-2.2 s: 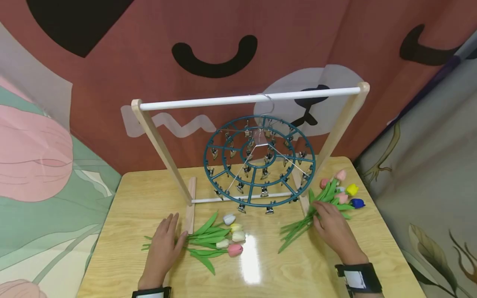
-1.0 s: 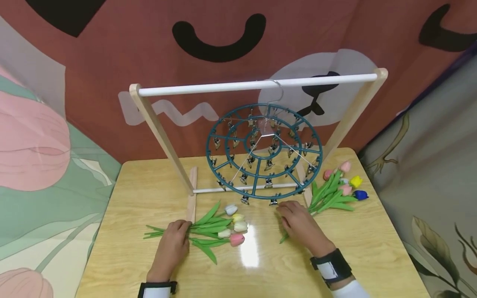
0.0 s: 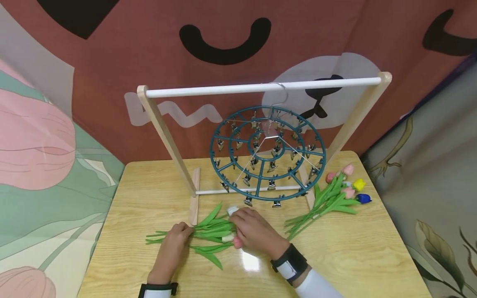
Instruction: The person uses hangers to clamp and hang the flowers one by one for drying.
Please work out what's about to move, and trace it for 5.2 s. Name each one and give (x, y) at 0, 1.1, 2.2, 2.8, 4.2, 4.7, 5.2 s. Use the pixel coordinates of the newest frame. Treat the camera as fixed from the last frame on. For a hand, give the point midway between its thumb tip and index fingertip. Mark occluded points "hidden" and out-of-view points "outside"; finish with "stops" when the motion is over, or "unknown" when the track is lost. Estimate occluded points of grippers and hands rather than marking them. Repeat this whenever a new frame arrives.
cream white tulip: (201, 231) (199, 228) (204, 202) (206, 199) (222, 197) (228, 198) (229, 199)
left hand: (191, 235) (191, 224) (212, 210) (217, 207) (230, 209) (235, 210) (236, 210)
right hand: (234, 224) (222, 229) (224, 218) (239, 215) (244, 201) stops

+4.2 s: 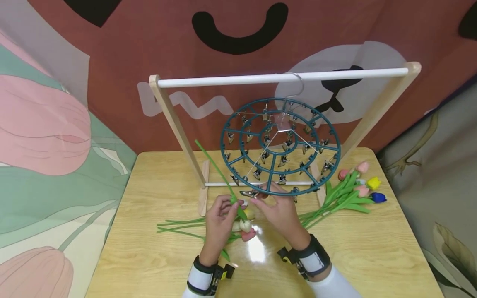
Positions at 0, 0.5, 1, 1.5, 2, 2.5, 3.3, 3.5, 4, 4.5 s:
cream white tulip: (231, 190) (237, 192) (237, 192) (237, 193) (235, 192) (235, 192) (241, 187) stops
left hand: (239, 203) (244, 204) (245, 204) (245, 203) (242, 201) (242, 201) (221, 208) (210, 213) (204, 220) (203, 218)
right hand: (253, 196) (254, 194) (253, 195) (251, 194) (255, 203) (275, 204) (305, 202) (311, 203) (306, 212) (300, 220)

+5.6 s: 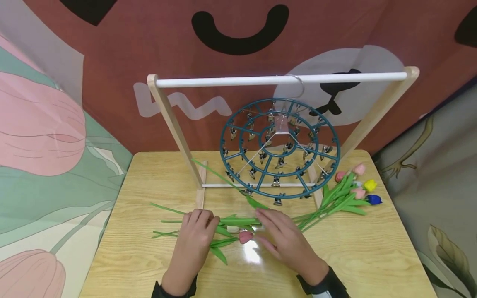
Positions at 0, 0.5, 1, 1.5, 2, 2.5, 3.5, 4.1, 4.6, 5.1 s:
pale blue tulip: (216, 220) (235, 219) (249, 206) (250, 202) (253, 201) (251, 201) (253, 202) (255, 201) (254, 201) (249, 198)
left hand: (217, 223) (234, 223) (250, 218) (260, 209) (261, 212) (260, 210) (263, 209) (265, 210) (265, 210) (261, 209)
right hand: (258, 226) (262, 229) (272, 223) (274, 219) (279, 197) (280, 199) (273, 206) (272, 207) (269, 205) (287, 214)

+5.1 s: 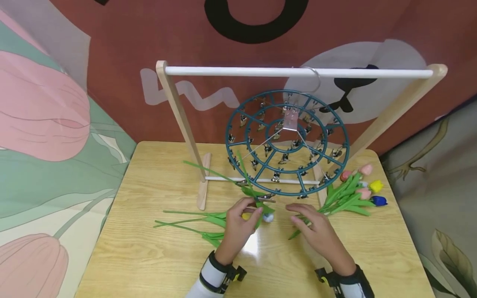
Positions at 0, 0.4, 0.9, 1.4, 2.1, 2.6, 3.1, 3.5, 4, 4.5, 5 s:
pink tulip: (205, 233) (205, 233) (205, 233) (205, 233) (209, 228) (220, 223) (232, 218) (236, 210) (242, 203) (241, 204) (236, 202)
left hand: (265, 206) (250, 204) (209, 223) (206, 231) (210, 228) (219, 224) (233, 219) (236, 211) (249, 211) (256, 210) (254, 209)
right hand: (291, 212) (313, 208) (320, 207) (330, 205) (312, 211) (292, 221) (269, 225) (276, 219) (279, 219) (280, 218) (302, 192)

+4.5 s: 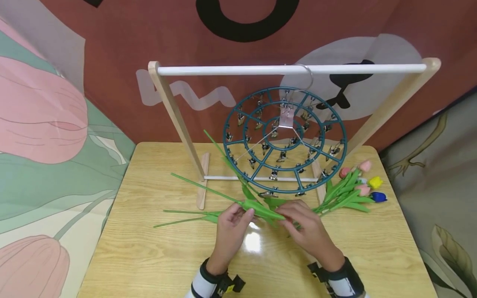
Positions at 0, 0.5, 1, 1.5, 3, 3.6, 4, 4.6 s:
pink tulip: (240, 203) (235, 202) (243, 203) (249, 203) (256, 203) (253, 200) (246, 200) (241, 197)
left hand: (256, 209) (253, 208) (260, 211) (263, 210) (270, 216) (267, 213) (260, 211) (251, 205)
right hand: (280, 216) (302, 190) (294, 197) (285, 203) (276, 204) (279, 205) (306, 212) (330, 206)

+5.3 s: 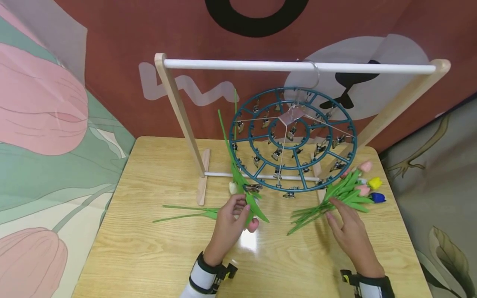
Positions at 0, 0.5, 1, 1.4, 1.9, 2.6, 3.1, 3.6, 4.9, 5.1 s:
pink tulip: (246, 193) (254, 188) stops
white tulip: (198, 214) (198, 214) (198, 214) (204, 220) (215, 223) (246, 222) (253, 218) (258, 211) (257, 199) (258, 199)
left hand: (252, 203) (225, 205) (195, 217) (199, 220) (210, 222) (242, 221) (247, 220) (269, 218) (273, 210) (274, 208)
right hand: (331, 206) (331, 206) (330, 207) (320, 210) (300, 220) (280, 229) (282, 228) (284, 225) (290, 197) (290, 198)

